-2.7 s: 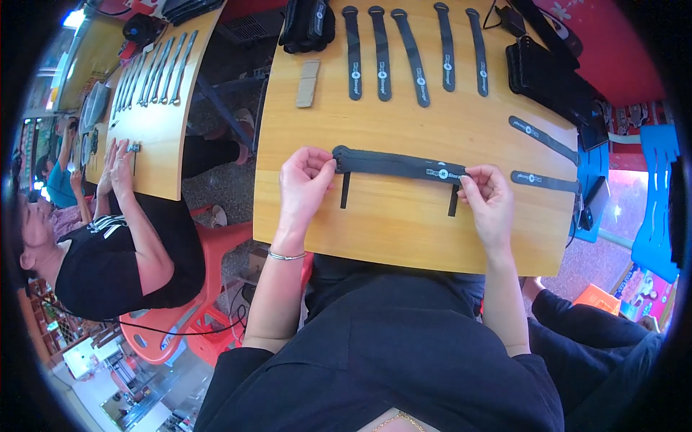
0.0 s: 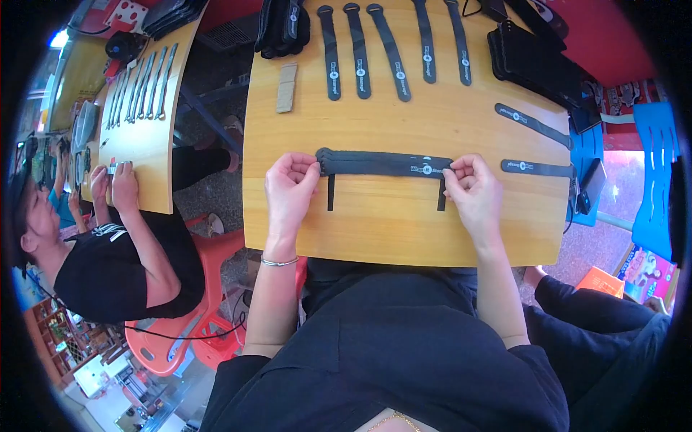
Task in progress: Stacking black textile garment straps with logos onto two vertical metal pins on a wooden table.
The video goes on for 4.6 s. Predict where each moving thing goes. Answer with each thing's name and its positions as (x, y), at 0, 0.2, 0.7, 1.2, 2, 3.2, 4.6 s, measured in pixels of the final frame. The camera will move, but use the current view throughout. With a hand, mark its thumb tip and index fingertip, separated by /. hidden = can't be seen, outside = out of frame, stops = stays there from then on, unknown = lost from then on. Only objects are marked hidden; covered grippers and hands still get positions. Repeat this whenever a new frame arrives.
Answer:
black strap with white logo: (538, 168) (538, 168) (538, 168) (538, 168) (538, 168) (562, 195) (378, 203)
left hand: (319, 162)/(317, 161) (320, 162)/(317, 161) (318, 161)/(314, 160) (379, 201)/(384, 161) (410, 207)/(417, 162) (473, 255)/(487, 203) (303, 181)/(301, 179)
right hand: (448, 169)/(457, 165) (449, 169)/(459, 167) (454, 169)/(461, 165) (376, 225)/(400, 166) (415, 211)/(439, 159) (601, 192)/(599, 178) (451, 219)/(444, 207)

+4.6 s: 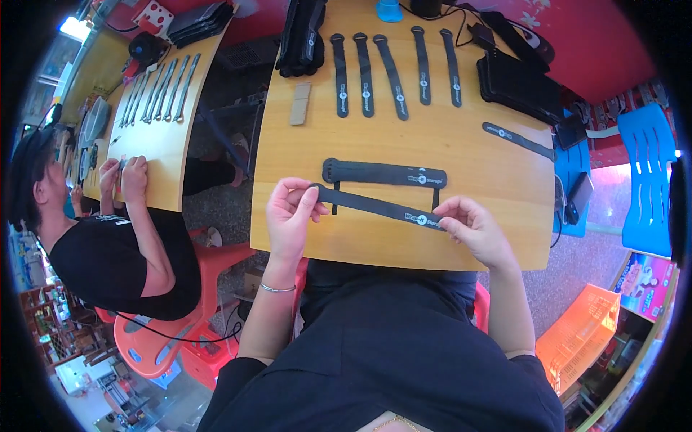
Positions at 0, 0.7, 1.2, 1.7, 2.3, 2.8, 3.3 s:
black strap with white logo: (378, 206) (386, 186) stops
left hand: (313, 184)/(311, 182) (324, 180)/(324, 178) (327, 177)/(325, 172) stops
right hand: (443, 221)/(437, 212) (453, 190)/(454, 180) (450, 187)/(453, 180) stops

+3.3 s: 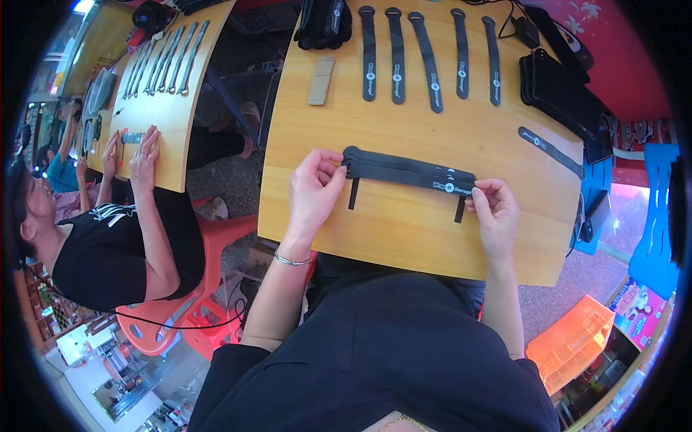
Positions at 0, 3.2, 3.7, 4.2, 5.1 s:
left hand: (344, 166)/(341, 158) (344, 167)/(341, 158) (344, 166)/(340, 158) (344, 168)/(340, 159) (408, 222)/(410, 170)
right hand: (479, 187)/(480, 180) (469, 187)/(478, 178) (468, 187)/(478, 178) (469, 188)/(479, 178) (413, 229)/(418, 180)

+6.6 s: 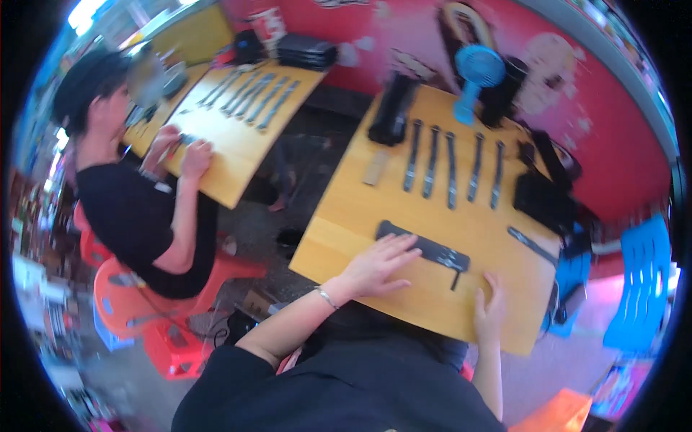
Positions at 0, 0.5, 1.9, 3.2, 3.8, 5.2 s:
black strap with white logo: (533, 246) (531, 243) (473, 267) (416, 265) stops
left hand: (411, 285)/(423, 253) (405, 273)/(414, 248) (439, 285)/(446, 267) (373, 242)/(375, 235) (373, 236)/(374, 227) (373, 237)/(373, 223)
right hand: (483, 291)/(494, 273) (541, 263)/(547, 253) (504, 248)/(509, 238) (468, 279)/(469, 272) (469, 274)/(472, 270) (469, 271)/(475, 262)

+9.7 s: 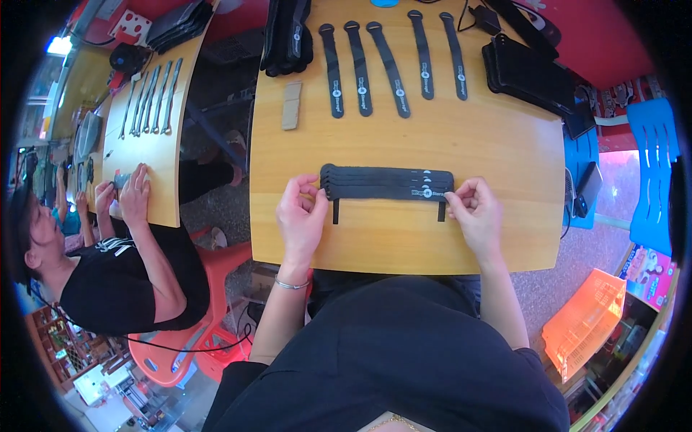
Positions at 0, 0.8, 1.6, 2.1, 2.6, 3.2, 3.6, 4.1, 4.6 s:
left hand: (324, 190)/(318, 177) (323, 191)/(317, 178) (323, 190)/(317, 177) (324, 189)/(318, 177) (330, 205)/(322, 184) (382, 230)/(379, 188) (403, 229)/(397, 185) (415, 242)/(408, 188) (411, 238)/(410, 192)
right hand: (451, 190)/(462, 191) (450, 189)/(461, 193) (448, 189)/(459, 193) (448, 189)/(461, 195) (457, 192)/(462, 187) (406, 231)/(419, 195) (424, 220)/(429, 194) (436, 216)/(433, 201) (461, 202)/(465, 187)

